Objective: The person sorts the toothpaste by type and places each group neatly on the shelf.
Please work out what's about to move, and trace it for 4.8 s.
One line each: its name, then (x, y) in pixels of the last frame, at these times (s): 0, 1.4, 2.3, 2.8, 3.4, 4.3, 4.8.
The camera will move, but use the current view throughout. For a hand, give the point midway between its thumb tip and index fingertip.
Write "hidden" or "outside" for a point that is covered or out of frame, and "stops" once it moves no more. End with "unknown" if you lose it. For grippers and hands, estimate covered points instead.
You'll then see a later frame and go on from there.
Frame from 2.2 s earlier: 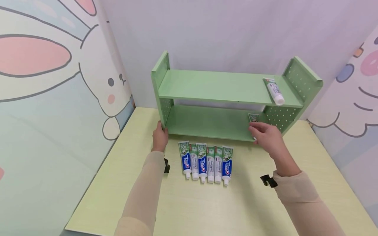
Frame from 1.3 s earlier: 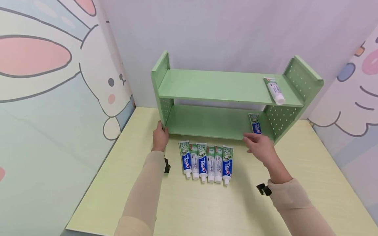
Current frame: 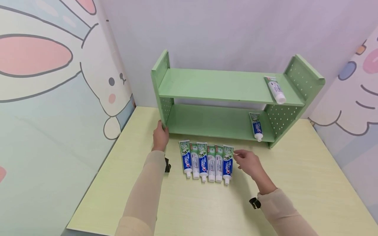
blue and green toothpaste tube: (227, 165) (227, 165) (228, 165) (229, 165) (231, 166) (232, 163) (233, 159)
right hand: (236, 156) (232, 169) (231, 170) (232, 170) (234, 170) (236, 167) (237, 163)

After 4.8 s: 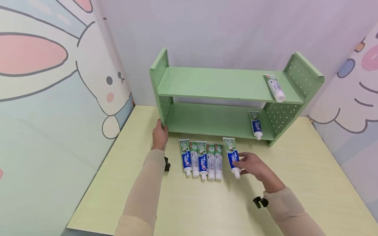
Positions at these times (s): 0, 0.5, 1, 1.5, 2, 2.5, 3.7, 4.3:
blue and green toothpaste tube: (233, 158) (233, 152) (234, 145) (234, 139) (234, 134) (234, 130) (233, 126) (232, 124)
right hand: (237, 161) (238, 155) (238, 148) (238, 142) (238, 136) (238, 132) (237, 127) (237, 126)

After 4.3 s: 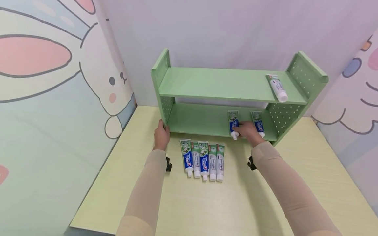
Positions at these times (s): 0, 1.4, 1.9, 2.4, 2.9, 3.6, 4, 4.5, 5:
right hand: (238, 127) (240, 126) (242, 128) (243, 131) (242, 138) (236, 148) (231, 152) (226, 157) (224, 162)

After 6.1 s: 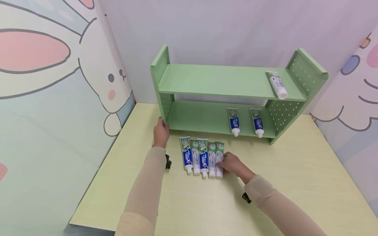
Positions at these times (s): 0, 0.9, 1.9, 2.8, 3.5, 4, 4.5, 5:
white and green toothpaste tube: (220, 160) (219, 160) (220, 160) (221, 160) (221, 157) (221, 155) (223, 151) (225, 146)
right hand: (221, 163) (222, 163) (222, 163) (223, 162) (223, 159) (223, 157) (225, 153) (227, 148)

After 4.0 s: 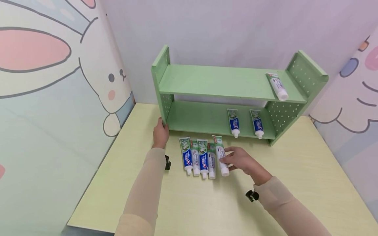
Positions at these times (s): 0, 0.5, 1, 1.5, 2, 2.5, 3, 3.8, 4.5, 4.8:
white and green toothpaste tube: (221, 156) (223, 152) (225, 147) (228, 142) (232, 137) (235, 131) (241, 121) (249, 102) (250, 89) (249, 86)
right hand: (224, 158) (226, 154) (228, 149) (231, 144) (235, 139) (238, 133) (244, 123) (252, 101) (252, 87) (251, 84)

